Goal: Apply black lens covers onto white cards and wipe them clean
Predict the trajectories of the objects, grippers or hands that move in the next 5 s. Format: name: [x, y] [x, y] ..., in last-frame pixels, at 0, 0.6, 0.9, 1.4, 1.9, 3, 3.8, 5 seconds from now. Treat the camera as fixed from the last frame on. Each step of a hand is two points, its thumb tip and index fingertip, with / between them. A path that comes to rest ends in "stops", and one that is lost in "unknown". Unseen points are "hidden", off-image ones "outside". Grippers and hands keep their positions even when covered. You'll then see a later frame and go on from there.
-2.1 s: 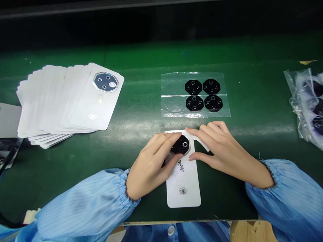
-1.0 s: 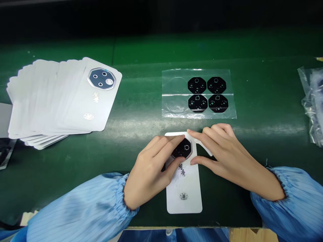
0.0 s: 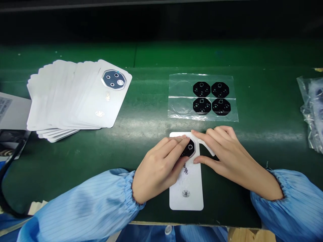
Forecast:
white phone back card: [186, 171] [185, 172] [186, 172] [187, 172] [187, 171] [186, 167] [186, 165] [186, 164]
left hand: [185, 157]/[193, 139] [185, 158]/[186, 133] [185, 157]/[184, 129] [183, 157]/[188, 134] [182, 156]/[187, 137] [180, 156]/[187, 139] [180, 155]/[188, 139] [181, 155]/[189, 138]

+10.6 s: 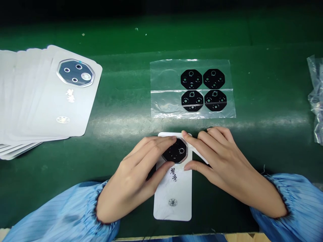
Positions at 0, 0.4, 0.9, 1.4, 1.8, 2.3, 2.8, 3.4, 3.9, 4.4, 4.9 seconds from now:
white phone back card: [174, 176] [173, 176] [171, 173] [172, 172] [172, 172] [173, 172] [173, 170] [173, 170] [173, 173] [172, 177] [168, 180]
left hand: [171, 163]/[177, 141] [171, 162]/[177, 141] [170, 161]/[178, 141] [171, 161]/[179, 140] [170, 162]/[178, 141] [170, 161]/[176, 139] [169, 161]/[176, 140] [172, 161]/[179, 142] [173, 158]/[180, 140] [173, 158]/[182, 142] [169, 165]/[172, 133]
right hand: [186, 164]/[182, 133] [185, 163]/[181, 133] [189, 160]/[188, 132] [187, 160]/[187, 132] [188, 161]/[187, 133] [189, 160]/[187, 133] [188, 158]/[187, 133] [188, 159]/[187, 133] [188, 161]/[187, 133] [187, 162]/[187, 132] [198, 166]/[171, 151]

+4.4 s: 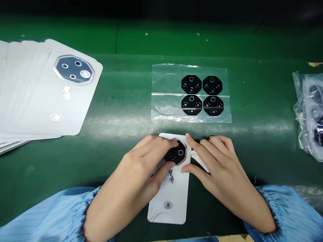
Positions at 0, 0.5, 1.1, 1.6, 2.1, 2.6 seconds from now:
white phone back card: [171, 179] [168, 181] [169, 185] [146, 217] [143, 229] [145, 217]
black octagonal lens cover: [175, 152] [174, 152] [175, 154] [171, 182] [172, 185] [170, 170]
small white wiping cloth: [200, 161] [202, 157] [204, 153] [206, 182] [204, 194] [204, 189]
left hand: [171, 160]/[181, 145] [168, 167]/[172, 136] [167, 171]/[175, 140] [155, 186]/[143, 197] [145, 196]/[143, 205] [147, 197]/[133, 208]
right hand: [185, 165]/[186, 135] [195, 169]/[170, 154] [182, 156]/[184, 130] [168, 182]/[175, 188] [162, 187]/[177, 197] [173, 173]/[176, 180]

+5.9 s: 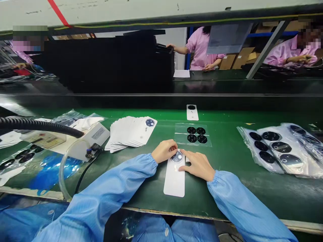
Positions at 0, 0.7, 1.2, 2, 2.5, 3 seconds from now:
blue protective film: [177, 156] [177, 156] [177, 155] [178, 163] hidden hidden
left hand: [180, 150]/[177, 150] [180, 150]/[177, 150] [179, 150]/[177, 150] [174, 164]/[174, 167] [114, 221]/[115, 221] [117, 206]/[117, 206]

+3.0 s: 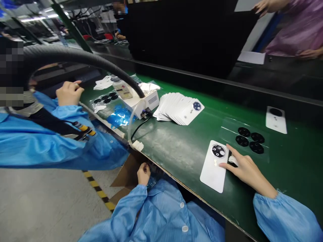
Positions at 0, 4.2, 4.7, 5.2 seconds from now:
small white wiping cloth: [233, 160] hidden hidden [124, 56]
right hand: [221, 161]/[226, 145] [112, 72]/[119, 72] [110, 73]/[118, 73] [114, 56]/[121, 61]

